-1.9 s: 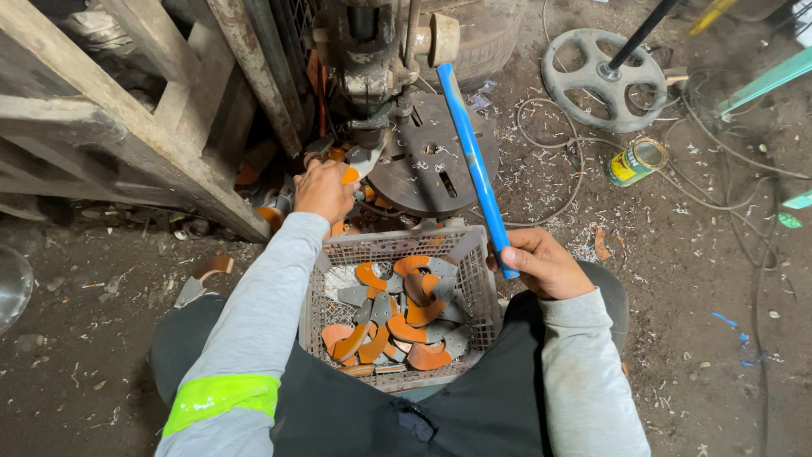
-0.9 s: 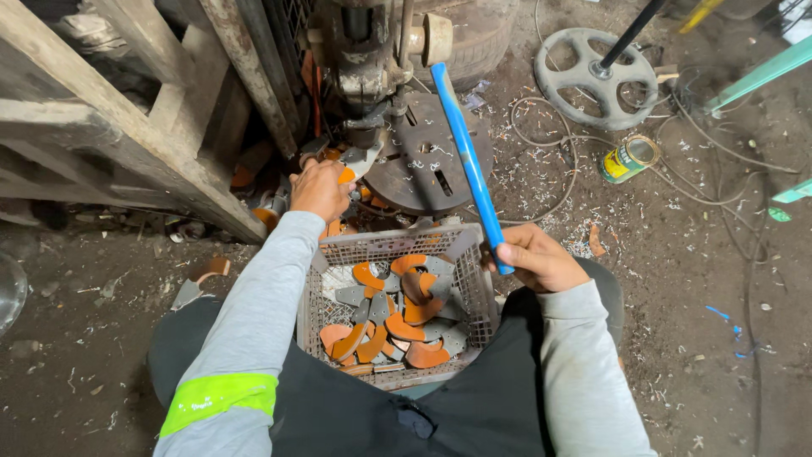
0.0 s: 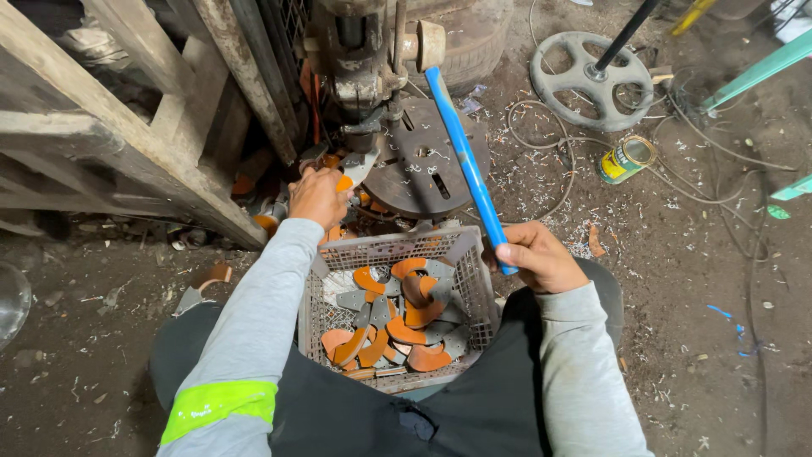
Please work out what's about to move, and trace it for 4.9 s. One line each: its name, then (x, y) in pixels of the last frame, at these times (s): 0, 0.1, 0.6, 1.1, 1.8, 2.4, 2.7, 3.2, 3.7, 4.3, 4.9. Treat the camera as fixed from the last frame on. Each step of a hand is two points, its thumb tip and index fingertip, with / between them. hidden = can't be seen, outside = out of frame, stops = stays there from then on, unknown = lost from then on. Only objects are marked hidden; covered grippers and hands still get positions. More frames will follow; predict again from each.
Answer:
curved orange and grey piece: (354, 171) (354, 175) (349, 181) (349, 181) (352, 183) (350, 181) (359, 197) (365, 201) (356, 182) (351, 178) (344, 185)
left hand: (351, 193)/(340, 181) (350, 199)/(340, 184) (344, 207)/(334, 197) (345, 208)/(333, 200) (348, 209)/(335, 202) (346, 207)/(334, 199) (351, 223)/(347, 205) (359, 193)/(367, 195) (348, 178)/(354, 181) (342, 169)/(350, 174) (336, 178)/(341, 179)
right hand: (505, 254)/(495, 264) (499, 253)/(493, 262) (478, 251)/(478, 257) (476, 246)/(481, 253) (484, 254)/(484, 265) (485, 254)/(481, 260) (507, 254)/(496, 258) (516, 254)/(497, 256) (508, 263)/(489, 264) (516, 261)/(498, 266) (513, 257)/(498, 263)

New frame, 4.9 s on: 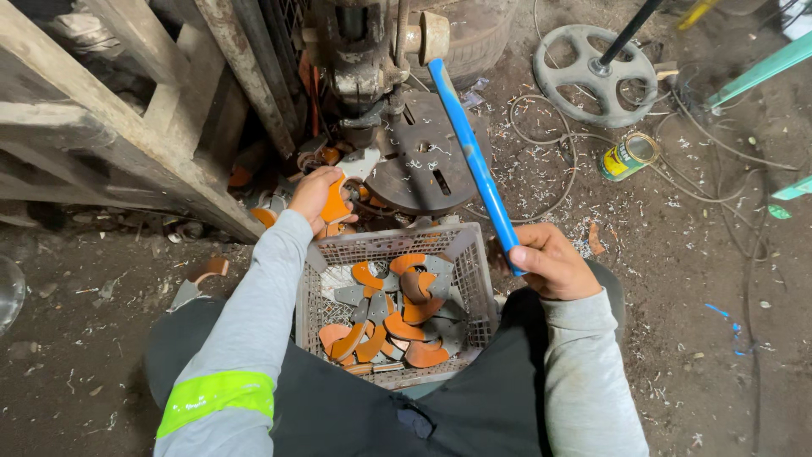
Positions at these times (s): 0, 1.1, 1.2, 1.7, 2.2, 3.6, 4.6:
curved orange and grey piece: (346, 178) (342, 222) (338, 224) (359, 254) (437, 328) stops
curved orange and grey piece: hidden hidden hidden hidden hidden (270, 209) (373, 169)
left hand: (338, 170)/(343, 171) (345, 192)/(341, 215) (333, 183)/(342, 218) (360, 221)/(367, 246) (295, 216)/(299, 209) (277, 196)/(280, 213) (366, 194)/(361, 174)

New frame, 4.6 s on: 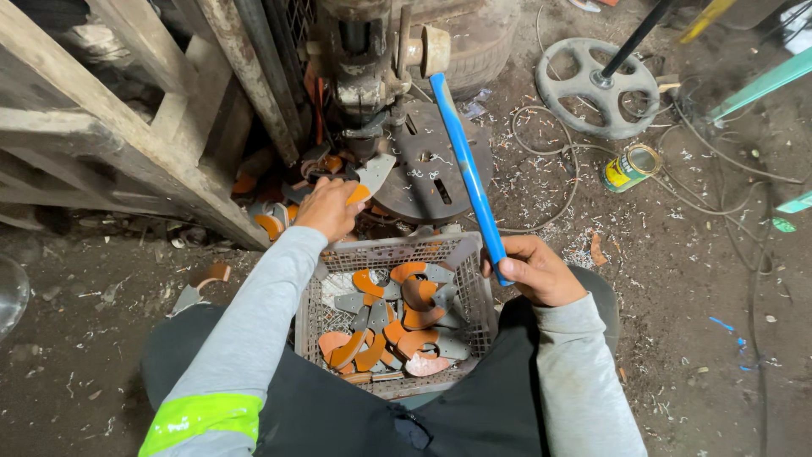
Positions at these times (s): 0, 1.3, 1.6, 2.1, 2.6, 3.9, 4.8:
right hand: (506, 269)/(488, 273) (521, 267)/(500, 268) (471, 260)/(473, 262) (492, 265)/(477, 259) (499, 266)/(481, 265) (482, 266)/(472, 264) (499, 272)/(480, 261)

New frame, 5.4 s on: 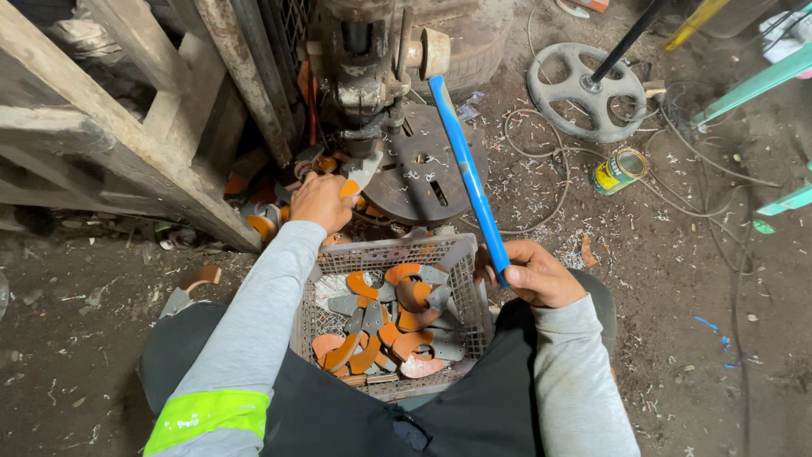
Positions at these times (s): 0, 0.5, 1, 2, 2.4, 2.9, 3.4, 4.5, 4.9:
blue drill press lever: (468, 179) (467, 179) (467, 180) (469, 179) (453, 169) (463, 177) (474, 174) stops
curved orange and grey piece: (358, 178) (355, 178) (355, 178) (355, 177) (355, 178) (353, 181) (317, 202) (338, 206) (340, 208)
left hand: (356, 199)/(344, 187) (355, 199)/(341, 190) (354, 201)/(341, 192) (354, 200)/(341, 191) (354, 199)/(341, 191) (352, 201)/(340, 192) (316, 220)/(309, 180) (337, 234)/(332, 199) (336, 237)/(337, 200)
right hand: (515, 274)/(485, 270) (513, 275)/(489, 275) (503, 276)/(483, 271) (509, 275)/(485, 262) (467, 262)/(473, 255) (496, 280)/(480, 276) (517, 274)/(490, 270) stops

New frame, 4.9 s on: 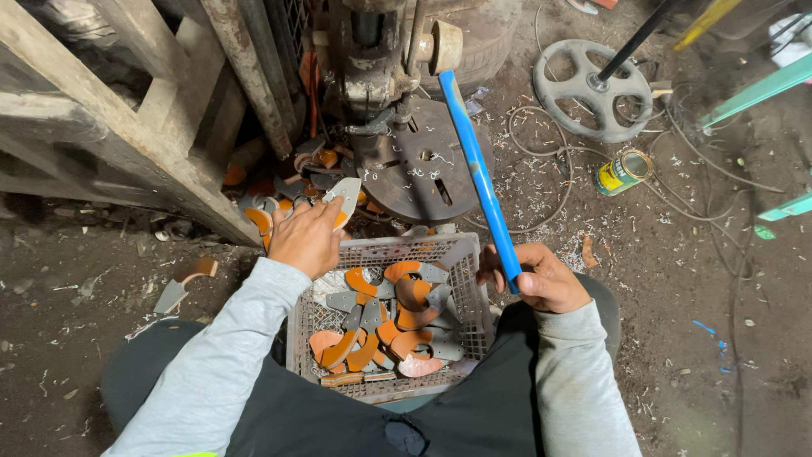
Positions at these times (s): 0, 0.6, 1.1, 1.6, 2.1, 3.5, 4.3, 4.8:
curved orange and grey piece: (340, 206) (391, 224) (353, 193) (348, 189) (349, 191) (349, 192) (377, 219) (362, 186)
left hand: (335, 236)/(336, 197) (377, 249)/(388, 210) (345, 224)/(345, 180) (342, 223)/(339, 178) (343, 226)/(340, 178) (343, 222)/(341, 178) (365, 246)/(370, 206) (355, 213)/(353, 182)
right hand: (526, 284)/(496, 275) (526, 287)/(501, 290) (526, 284)/(490, 264) (524, 286)/(494, 278) (516, 284)/(488, 268) (544, 279)/(529, 289) (522, 279)/(500, 281) (522, 284)/(501, 287)

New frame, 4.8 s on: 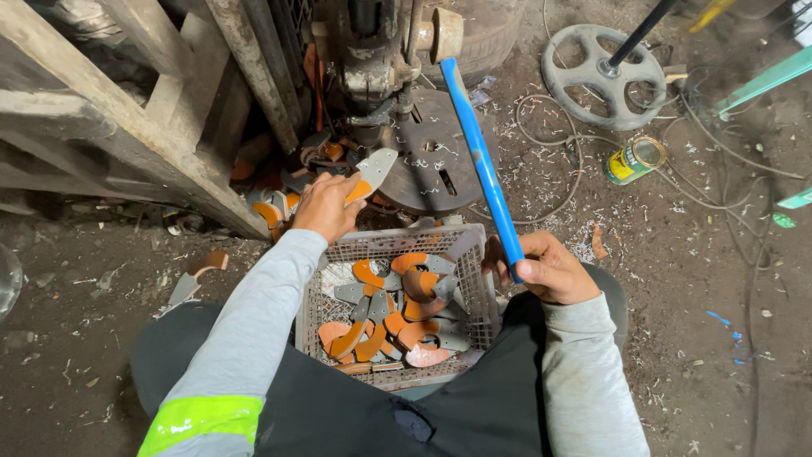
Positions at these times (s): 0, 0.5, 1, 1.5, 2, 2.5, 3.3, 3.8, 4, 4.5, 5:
blue drill press lever: (482, 169) (464, 160) (461, 159) (484, 170) (475, 164) (486, 167) (470, 160) (478, 166) (478, 165) (485, 164) (484, 167)
curved orange and grey piece: (368, 178) (371, 173) (370, 171) (361, 169) (359, 167) (374, 215) (360, 175) (354, 173) (353, 172) (351, 172) (343, 182)
left hand: (361, 205)/(358, 175) (364, 198)/(362, 168) (362, 197)/(360, 167) (355, 192)/(349, 162) (352, 192)/(349, 163) (375, 224)/(377, 224) (356, 172)/(358, 170) (349, 165)/(353, 165) (349, 162)/(353, 165) (347, 167)/(349, 168) (338, 179)/(342, 178)
right hand: (526, 272)/(505, 276) (475, 257)/(469, 255) (471, 252)/(473, 256) (522, 271)/(504, 274) (493, 267)/(485, 265) (527, 263)/(516, 273) (486, 267)/(476, 262) (515, 266)/(495, 264) (513, 268)/(496, 269) (537, 262)/(518, 272) (528, 266)/(505, 266)

